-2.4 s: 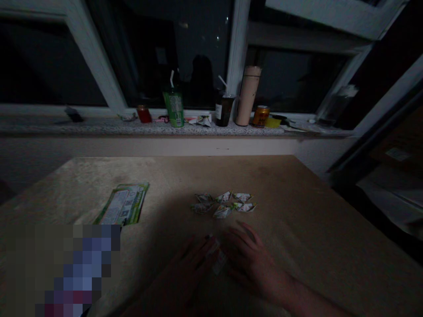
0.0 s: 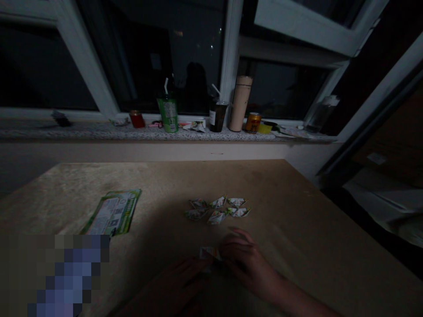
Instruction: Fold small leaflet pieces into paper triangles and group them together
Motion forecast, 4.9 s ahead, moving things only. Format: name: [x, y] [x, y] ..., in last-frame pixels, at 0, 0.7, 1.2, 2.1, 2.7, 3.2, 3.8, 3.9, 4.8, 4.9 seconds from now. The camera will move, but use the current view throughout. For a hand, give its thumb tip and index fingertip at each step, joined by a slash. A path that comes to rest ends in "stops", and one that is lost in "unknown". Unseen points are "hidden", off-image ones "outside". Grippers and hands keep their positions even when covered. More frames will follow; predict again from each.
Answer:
small white printed leaflet piece: [211, 258] [221, 260] [214, 257] [208, 254] [209, 256] [209, 256] [211, 250] stops
left hand: [193, 298]/[211, 285] outside/[228, 288] [196, 298]/[222, 283] [189, 289]/[207, 253] outside/[210, 262] outside/[213, 269] outside/[216, 265] outside/[216, 263] stops
right hand: [226, 260]/[219, 264] [228, 246]/[228, 243] [219, 267]/[211, 258] [218, 284]/[209, 260] [223, 284]/[213, 261] [225, 280]/[214, 260] [225, 265]/[220, 256] [222, 259]/[221, 254] [216, 243]/[221, 248] [217, 243]/[220, 247]

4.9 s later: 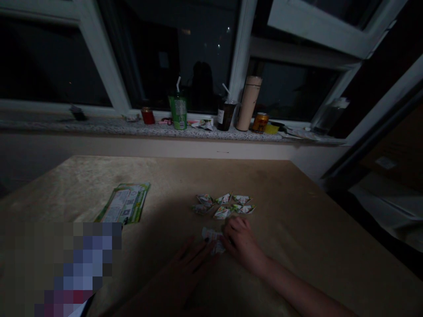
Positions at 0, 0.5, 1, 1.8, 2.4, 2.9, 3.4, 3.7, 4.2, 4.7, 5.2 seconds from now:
left hand: [206, 315]/[223, 257] [206, 313]/[221, 256] [206, 310]/[223, 256] outside/[223, 256] outside/[222, 258] [210, 316]/[223, 257] [211, 316]/[224, 258] outside/[224, 259] [209, 316]/[224, 258] [200, 287]/[215, 249] [198, 272]/[211, 246]
right hand: [222, 236]/[225, 241] [222, 237]/[223, 239] [221, 238]/[222, 236] [224, 239]/[224, 239] [231, 272]/[222, 259] [231, 264]/[225, 257] [235, 258]/[230, 253] [236, 255]/[230, 248] [235, 254]/[228, 247] [235, 261]/[227, 259] [223, 304]/[209, 294]

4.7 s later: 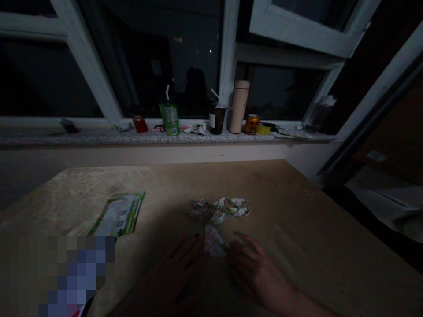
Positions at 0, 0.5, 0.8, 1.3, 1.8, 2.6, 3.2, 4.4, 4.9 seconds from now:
small white printed leaflet piece: [215, 242] [214, 255] [215, 258] [212, 259] [214, 258] [212, 263] hidden [213, 253] [213, 252]
left hand: [198, 297]/[212, 256] [195, 281]/[207, 252] [198, 271]/[211, 251] [193, 270]/[211, 262] [210, 273]/[214, 259] [208, 253]/[211, 255] [201, 257]/[207, 253] outside/[227, 268] outside/[226, 264]
right hand: [232, 266]/[225, 266] [222, 313]/[207, 303] [220, 310]/[205, 298] [224, 278]/[217, 270] [223, 266]/[219, 268] [214, 253]/[215, 253] [214, 251]/[211, 249] [220, 245]/[214, 246] [241, 305]/[220, 262]

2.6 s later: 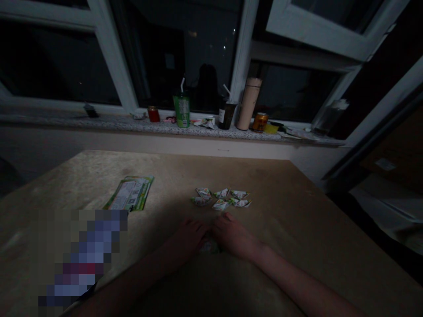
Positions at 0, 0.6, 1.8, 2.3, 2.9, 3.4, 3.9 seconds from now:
small white printed leaflet piece: [210, 244] hidden [212, 235] stops
left hand: [207, 235]/[209, 238] [201, 237]/[207, 236] [219, 308]/[223, 250] [225, 307]/[223, 247] [217, 300]/[219, 243] [214, 300]/[217, 245] [205, 246]/[201, 248]
right hand: [212, 236]/[214, 236] [213, 235]/[210, 233] [219, 229]/[213, 229] [234, 281]/[218, 242] [232, 282]/[218, 244] [223, 265]/[215, 246] [219, 248]/[216, 245]

